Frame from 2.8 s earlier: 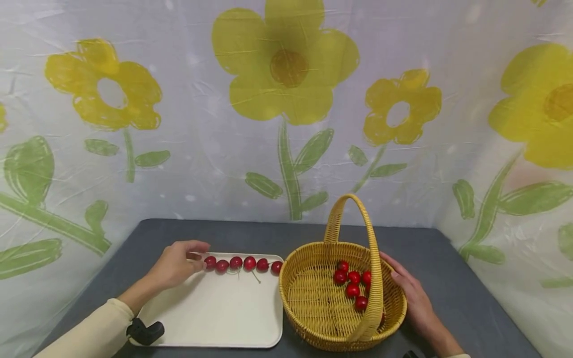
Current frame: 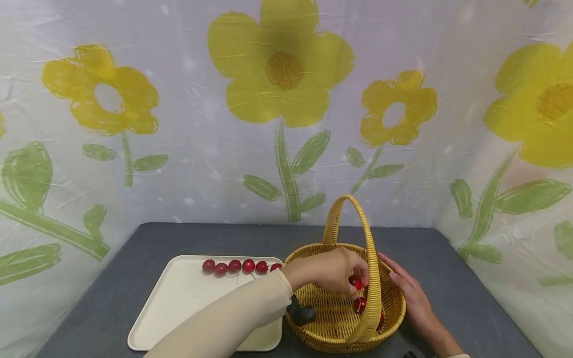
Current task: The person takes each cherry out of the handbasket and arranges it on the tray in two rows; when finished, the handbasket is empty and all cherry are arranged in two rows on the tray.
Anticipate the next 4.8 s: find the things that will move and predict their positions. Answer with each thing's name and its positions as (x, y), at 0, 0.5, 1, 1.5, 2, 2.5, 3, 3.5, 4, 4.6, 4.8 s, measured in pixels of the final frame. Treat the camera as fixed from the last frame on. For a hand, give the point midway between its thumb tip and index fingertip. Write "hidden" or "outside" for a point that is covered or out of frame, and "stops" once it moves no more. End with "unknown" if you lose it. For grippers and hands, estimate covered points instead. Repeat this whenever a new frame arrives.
red cherry: (355, 282) (327, 263) (250, 248) (216, 239) (203, 247) (198, 261) (195, 267) (191, 270) stops
left hand: (351, 289) (323, 262) (250, 247) (214, 235) (202, 245) (197, 257) (195, 263) (195, 246) (259, 240) (323, 274) (320, 277)

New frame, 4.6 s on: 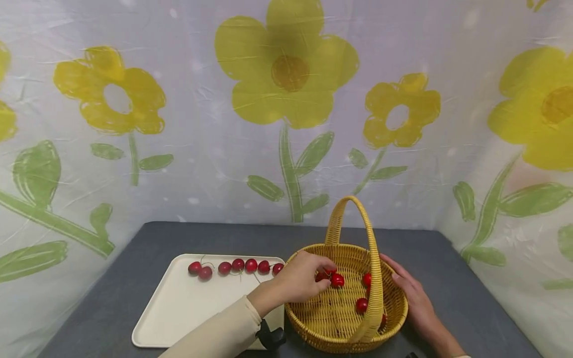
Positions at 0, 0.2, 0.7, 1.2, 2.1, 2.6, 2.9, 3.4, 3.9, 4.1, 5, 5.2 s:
dark red cherry: (322, 277) (324, 278) (325, 285) (326, 288) (330, 282) (305, 294) (277, 310) (254, 328) (266, 331) stops
left hand: (325, 275) (322, 277) (320, 286) (324, 290) (330, 281) (306, 294) (278, 307) (256, 326) (267, 331) (269, 330) (283, 299) (287, 289)

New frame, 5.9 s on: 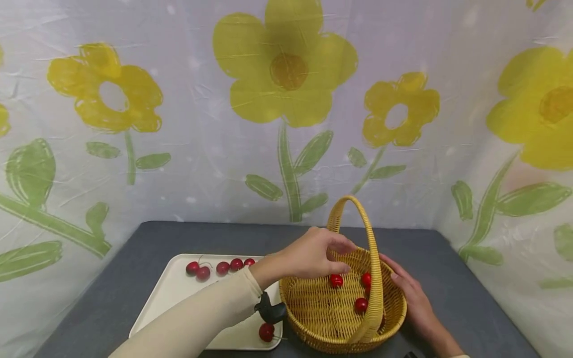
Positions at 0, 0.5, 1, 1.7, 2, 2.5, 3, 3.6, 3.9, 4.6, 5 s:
red cherry with dark patch: (336, 280) (336, 280) (340, 283) (354, 276) (342, 283) (298, 301) (254, 326) (247, 335) stops
left hand: (346, 260) (341, 272) (334, 283) (352, 279) (342, 282) (300, 301) (255, 321) (247, 334) (247, 331) (247, 323) (259, 302)

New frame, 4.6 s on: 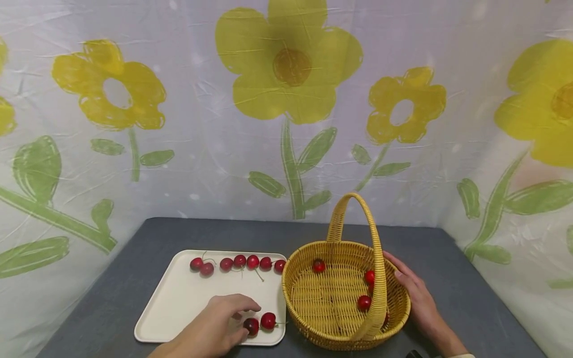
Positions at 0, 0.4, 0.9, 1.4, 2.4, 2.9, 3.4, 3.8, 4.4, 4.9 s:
red cherry with dark patch: (318, 266) (318, 266) (318, 266) (318, 266) (319, 270) (321, 277) (323, 277) (292, 302) (240, 306) (236, 316)
left hand: (250, 319) (262, 299) (302, 276) (314, 268) (310, 267) (316, 275) (321, 277) (291, 298) (242, 302) (238, 315)

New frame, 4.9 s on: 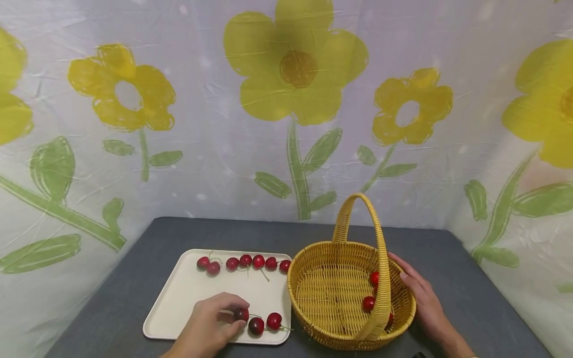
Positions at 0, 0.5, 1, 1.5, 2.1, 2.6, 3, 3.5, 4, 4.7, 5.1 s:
bright red cherry: (375, 278) (375, 278) (375, 278) (375, 278) (375, 278) (375, 278) (375, 278) (375, 276) (374, 274) (339, 270) (288, 280)
left hand: (243, 314) (248, 322) (245, 314) (266, 290) (352, 249) (378, 250) (366, 269) (369, 278) (369, 280) (339, 271) (288, 279)

